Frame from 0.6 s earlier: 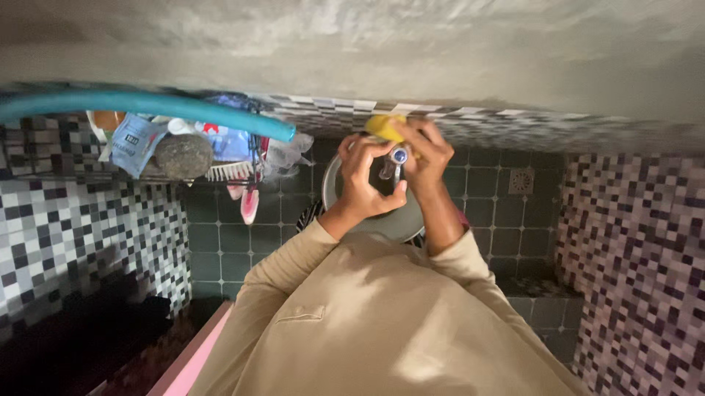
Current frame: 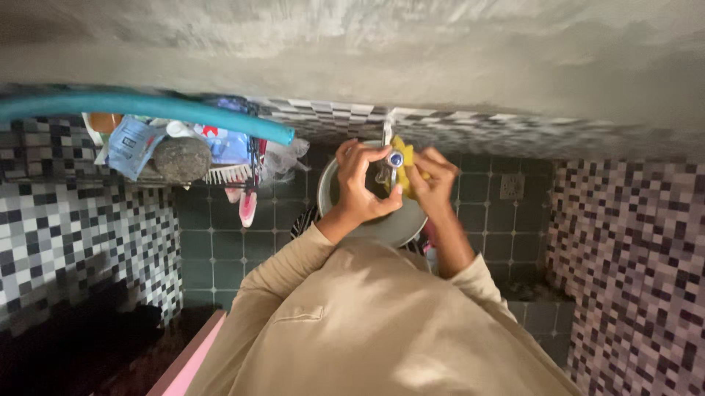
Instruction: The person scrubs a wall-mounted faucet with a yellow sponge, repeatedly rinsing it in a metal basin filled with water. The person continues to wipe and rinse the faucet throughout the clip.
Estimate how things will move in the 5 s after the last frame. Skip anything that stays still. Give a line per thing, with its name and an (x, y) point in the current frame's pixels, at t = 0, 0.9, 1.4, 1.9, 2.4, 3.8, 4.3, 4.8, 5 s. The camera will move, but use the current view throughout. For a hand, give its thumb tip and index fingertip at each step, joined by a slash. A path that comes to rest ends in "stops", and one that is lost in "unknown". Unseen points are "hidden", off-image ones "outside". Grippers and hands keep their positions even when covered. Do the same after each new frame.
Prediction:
yellow sponge: (405, 163) (404, 175) (389, 193) (355, 148) (377, 136) (432, 206) (408, 177) (371, 194) (441, 171)
left hand: (398, 186)/(385, 154) (353, 162)/(351, 149) (358, 171)/(359, 164) (343, 158)/(340, 133) (369, 152)/(362, 129) (388, 230)/(399, 206) (385, 178)/(395, 152) (384, 172)/(387, 151) (384, 172)/(390, 153)
right hand: (411, 160)/(411, 148) (411, 174)/(406, 162) (401, 193)/(400, 182) (434, 167)/(429, 163) (414, 180)/(411, 174) (414, 212)/(421, 192) (402, 188)/(403, 169) (388, 191)/(384, 178) (429, 187)/(427, 164)

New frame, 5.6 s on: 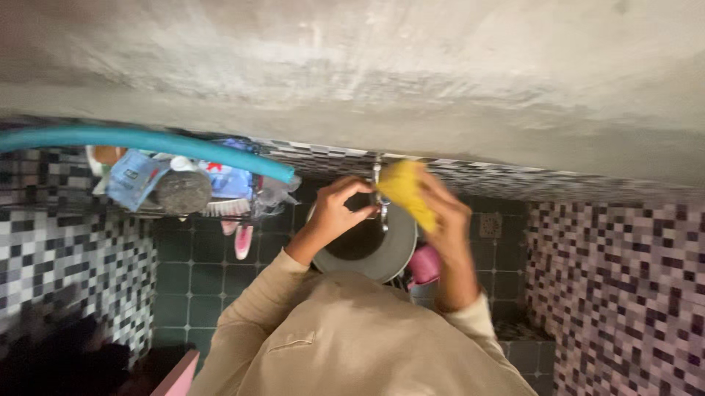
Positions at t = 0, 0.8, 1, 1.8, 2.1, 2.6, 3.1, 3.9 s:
yellow sponge: (408, 191) (410, 206) (379, 182) (399, 206) (399, 189) (378, 191) (398, 190) (405, 204)
left hand: (377, 207)/(370, 188) (384, 204)/(378, 182) (375, 198)/(361, 171) (370, 198)/(372, 177) (371, 198)/(375, 179) (367, 194)/(370, 180) (398, 203)/(405, 184) (378, 203)/(368, 174)
right hand: (408, 206)/(413, 191) (411, 220)/(408, 210) (383, 196)/(383, 177) (406, 222)/(397, 209) (396, 208)/(392, 197) (381, 200)/(375, 186) (400, 196)/(395, 184) (404, 216)/(404, 204)

